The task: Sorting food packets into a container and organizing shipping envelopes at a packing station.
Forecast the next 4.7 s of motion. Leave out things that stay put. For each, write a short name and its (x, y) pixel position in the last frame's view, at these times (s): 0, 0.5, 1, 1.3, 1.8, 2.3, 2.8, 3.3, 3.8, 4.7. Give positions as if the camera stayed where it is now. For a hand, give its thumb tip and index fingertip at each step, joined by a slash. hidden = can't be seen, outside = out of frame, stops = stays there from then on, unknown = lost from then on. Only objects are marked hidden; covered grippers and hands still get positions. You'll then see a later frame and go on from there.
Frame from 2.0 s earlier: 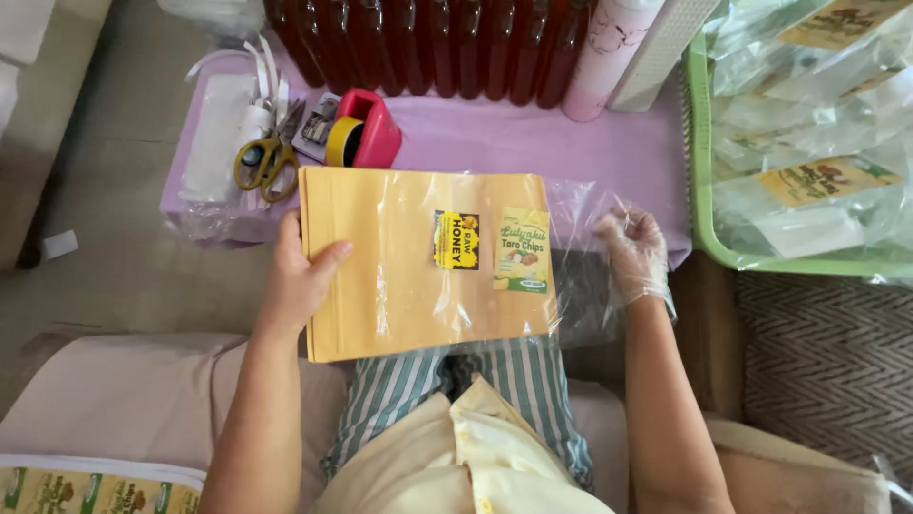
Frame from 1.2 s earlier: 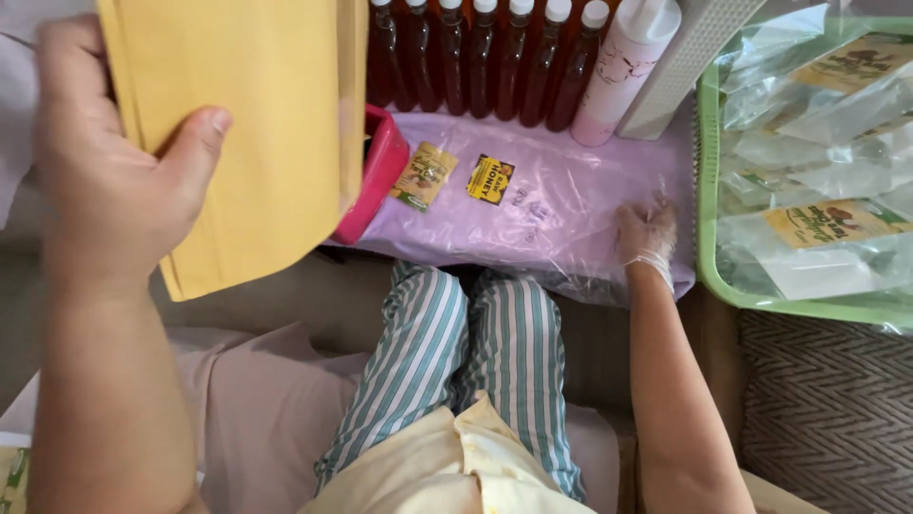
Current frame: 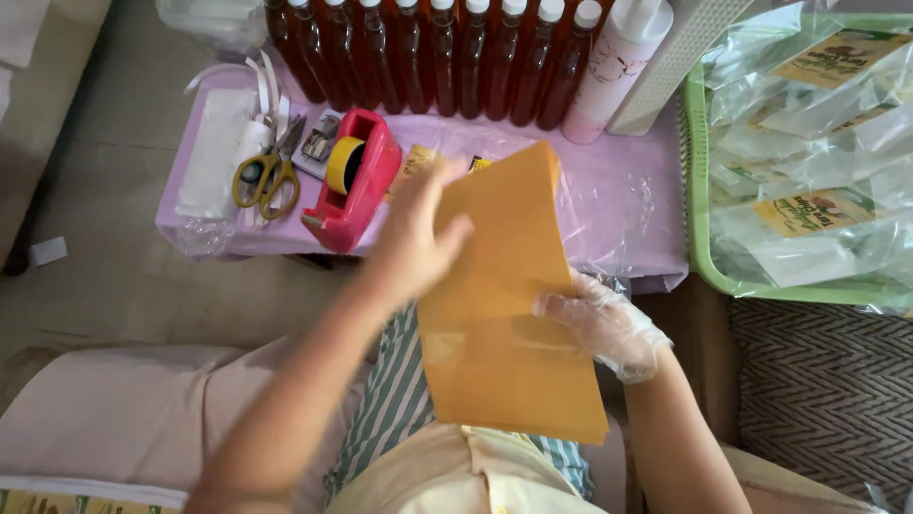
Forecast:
stack of brown kraft pouches: (506, 300) (480, 271) (465, 298) (466, 299) (476, 305) (475, 301) (472, 293) (473, 300) stops
left hand: (471, 222)/(465, 163) (495, 271)/(474, 207) (489, 302)/(471, 247) (477, 253)/(472, 209) (489, 227)/(490, 191) (488, 225)/(491, 193) (428, 215)/(452, 227) (494, 229)/(468, 217) (472, 227)/(500, 212) (462, 224)/(477, 229)
right hand: (525, 306)/(522, 273) (459, 305)/(449, 252) (467, 270)/(500, 201) (455, 255)/(481, 192) (472, 264)/(499, 199) (480, 260)/(501, 196) (482, 266)/(501, 200) (483, 264)/(502, 202) (477, 274)/(503, 205) (480, 278)/(503, 206)

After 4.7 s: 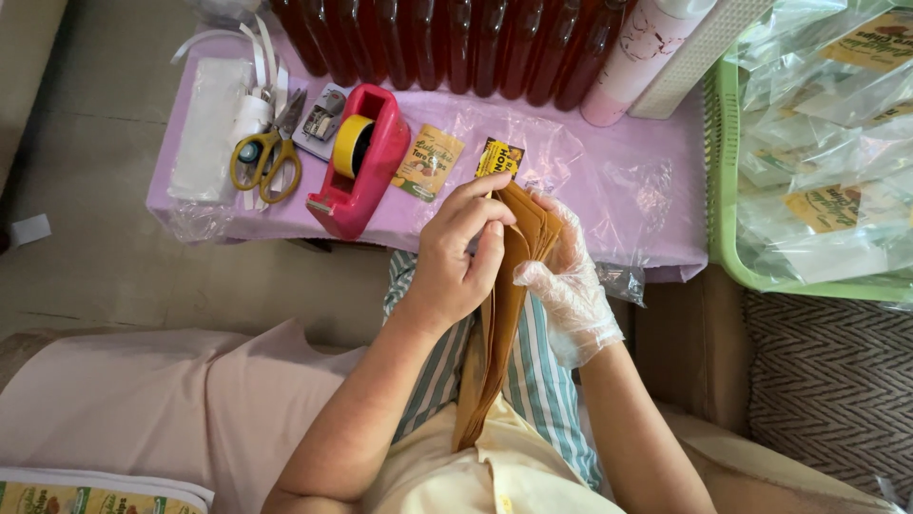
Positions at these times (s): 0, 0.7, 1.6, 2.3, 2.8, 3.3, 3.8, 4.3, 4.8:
left hand: (495, 220)/(510, 225) (532, 235)/(510, 235) (529, 232)/(515, 229) (523, 225)/(513, 225) (524, 228)/(514, 225) (523, 228)/(516, 226) (519, 227)/(512, 225) (514, 225)/(509, 223) (492, 217)/(511, 190)

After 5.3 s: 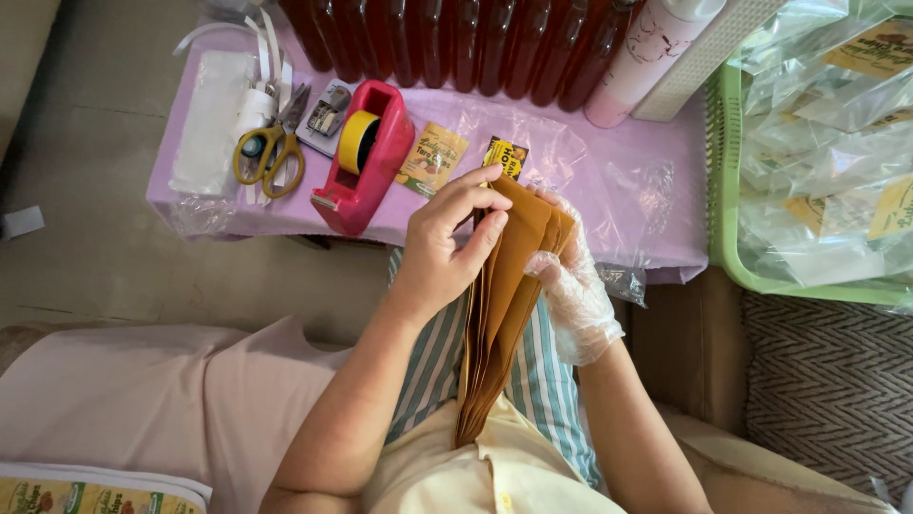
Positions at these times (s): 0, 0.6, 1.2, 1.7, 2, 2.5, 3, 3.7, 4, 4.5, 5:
stack of brown kraft pouches: (505, 297) (501, 298) (502, 295) (506, 298) (507, 302) (511, 304) (510, 302) (489, 308) (482, 314) (499, 309) (518, 305)
stack of brown kraft pouches: hidden hidden hidden (449, 277) (437, 284) outside outside outside stops
left hand: (502, 214)/(508, 207) (488, 218)/(513, 221) (540, 294)/(522, 216) (470, 320)/(430, 242) (440, 336)/(443, 330) (367, 1)/outside outside (513, 312)/(496, 242) (504, 299)/(494, 241) (478, 271)/(488, 237) (518, 332)/(526, 287)
right hand: (523, 258)/(539, 194) (516, 259)/(531, 195) (519, 263)/(533, 197) (516, 269)/(532, 195) (525, 262)/(536, 201) (527, 263)/(537, 202) (524, 277)/(539, 211) (498, 276)/(521, 194) (498, 296)/(514, 206) (510, 315)/(531, 265) (521, 297)/(523, 265)

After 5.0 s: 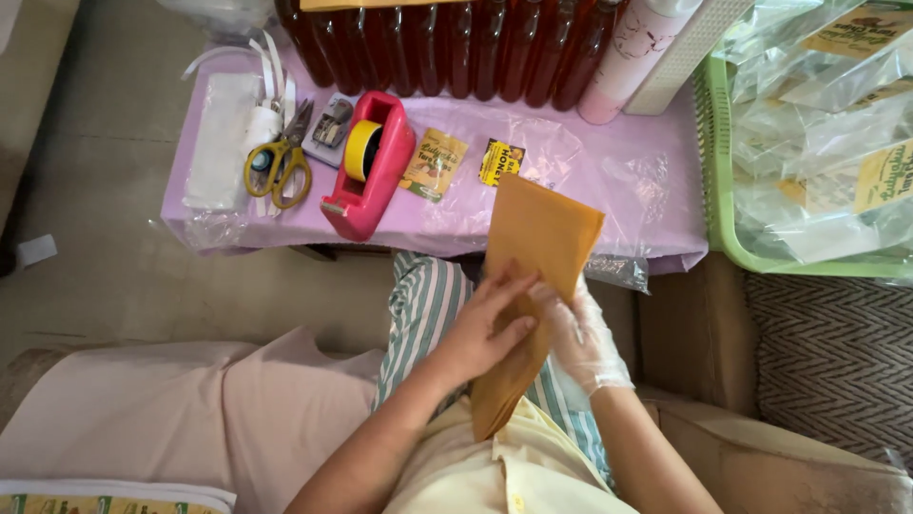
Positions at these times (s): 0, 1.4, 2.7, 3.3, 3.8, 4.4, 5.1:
stack of brown kraft pouches: (531, 293) (371, 327) (298, 280) (331, 213) (331, 224) (381, 293) (403, 295)
clear plastic bag with honey label: (585, 183) (585, 183) (567, 190) (584, 180) (579, 181) (567, 189) (565, 191)
left hand: (532, 319)/(537, 275) (304, 367)/(308, 342) (238, 385)/(228, 339) (283, 308)/(287, 288) (287, 337)/(276, 303) (349, 360)/(352, 328) (351, 374)/(348, 354)
right hand: (533, 284)/(533, 255) (450, 285)/(472, 219) (476, 199)/(464, 186) (523, 210)/(535, 206) (506, 223)/(507, 195) (510, 241)/(505, 222) (467, 216)/(473, 173)

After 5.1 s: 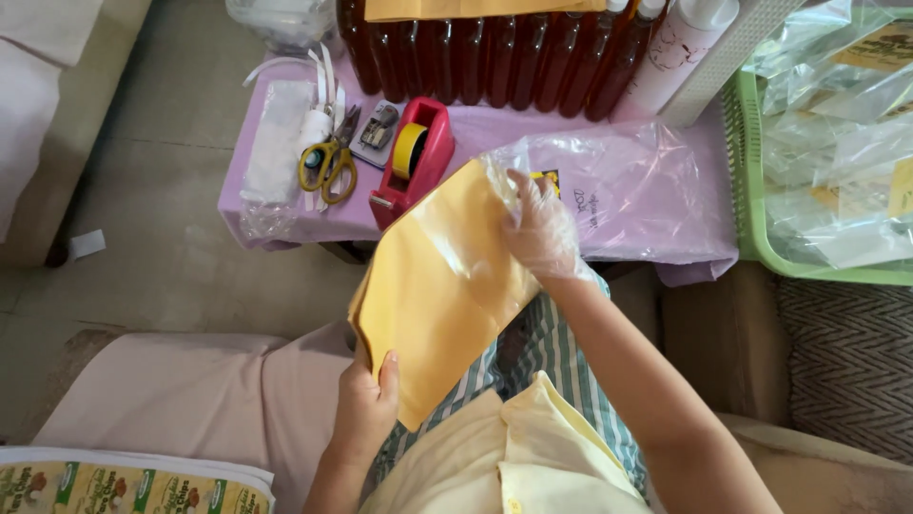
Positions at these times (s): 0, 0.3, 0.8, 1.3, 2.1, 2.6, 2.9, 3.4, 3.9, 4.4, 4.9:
stack of brown kraft pouches: (442, 286) (452, 281) (488, 280) (467, 273) (533, 310) (490, 262) (464, 252) (441, 253) (549, 282) (529, 258) (481, 260)
clear plastic bag with honey label: (599, 193) (610, 193) (638, 167) (641, 141) (631, 187) (644, 169) (613, 152) (568, 143) (599, 180) (626, 158) (533, 165)
left hand: (392, 358)/(388, 341) (396, 353)/(393, 322) (429, 361)/(443, 315) (429, 350)/(419, 310) (425, 397)/(472, 357) (435, 349)/(429, 311) (432, 330)/(430, 297) (423, 322)/(413, 286) (470, 364)/(494, 340) (451, 351)/(461, 314) (440, 343)/(438, 316)
right hand: (505, 213)/(512, 172) (525, 181)/(518, 153) (557, 186)/(556, 166) (569, 266)/(572, 234) (615, 196)/(618, 182) (557, 253)/(572, 224) (540, 285)/(537, 287) (546, 295)/(544, 303) (586, 210)/(618, 181) (563, 255)/(550, 260) (501, 318)/(495, 320)

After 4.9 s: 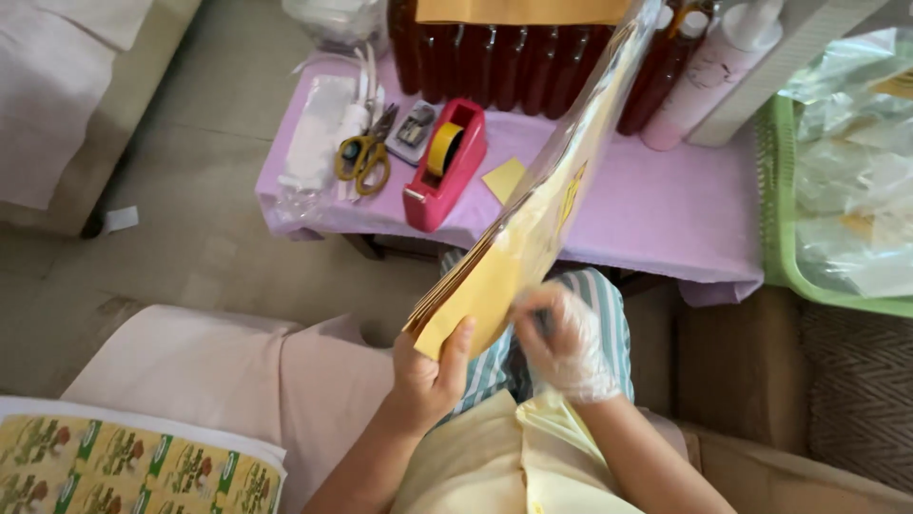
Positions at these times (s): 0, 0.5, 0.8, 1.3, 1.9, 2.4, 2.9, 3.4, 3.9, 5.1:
stack of brown kraft pouches: (514, 250) (555, 250) (553, 248) (526, 196) (497, 257) (308, 115) (330, 150) (353, 136) stops
clear plastic bag with honey label: (571, 164) (559, 243) (542, 249) (508, 199) (489, 256) (301, 113) (324, 152) (348, 153) stops
clear plastic lidded container: (337, 20) (337, 20) (337, 20) (337, 20) (337, 20) (337, 20) (337, 20) (337, 20) outside outside
left hand: (468, 326)/(468, 300) (490, 298)/(488, 262) (501, 302)/(499, 298) (406, 282)/(388, 261) (409, 297)/(350, 264) (256, 197)/(198, 223) (296, 189)/(265, 219) (271, 147)/(224, 133) (355, 20)/(333, 21) (341, 24)/(342, 22)
right hand: (527, 310)/(521, 312) (490, 382)/(502, 414) (461, 389)/(456, 400) (503, 315)/(501, 315) (517, 284)/(534, 271) (473, 181)/(508, 107) (532, 191)/(545, 169) (527, 183)/(535, 170) (544, 186)/(549, 175) (548, 191)/(551, 177)

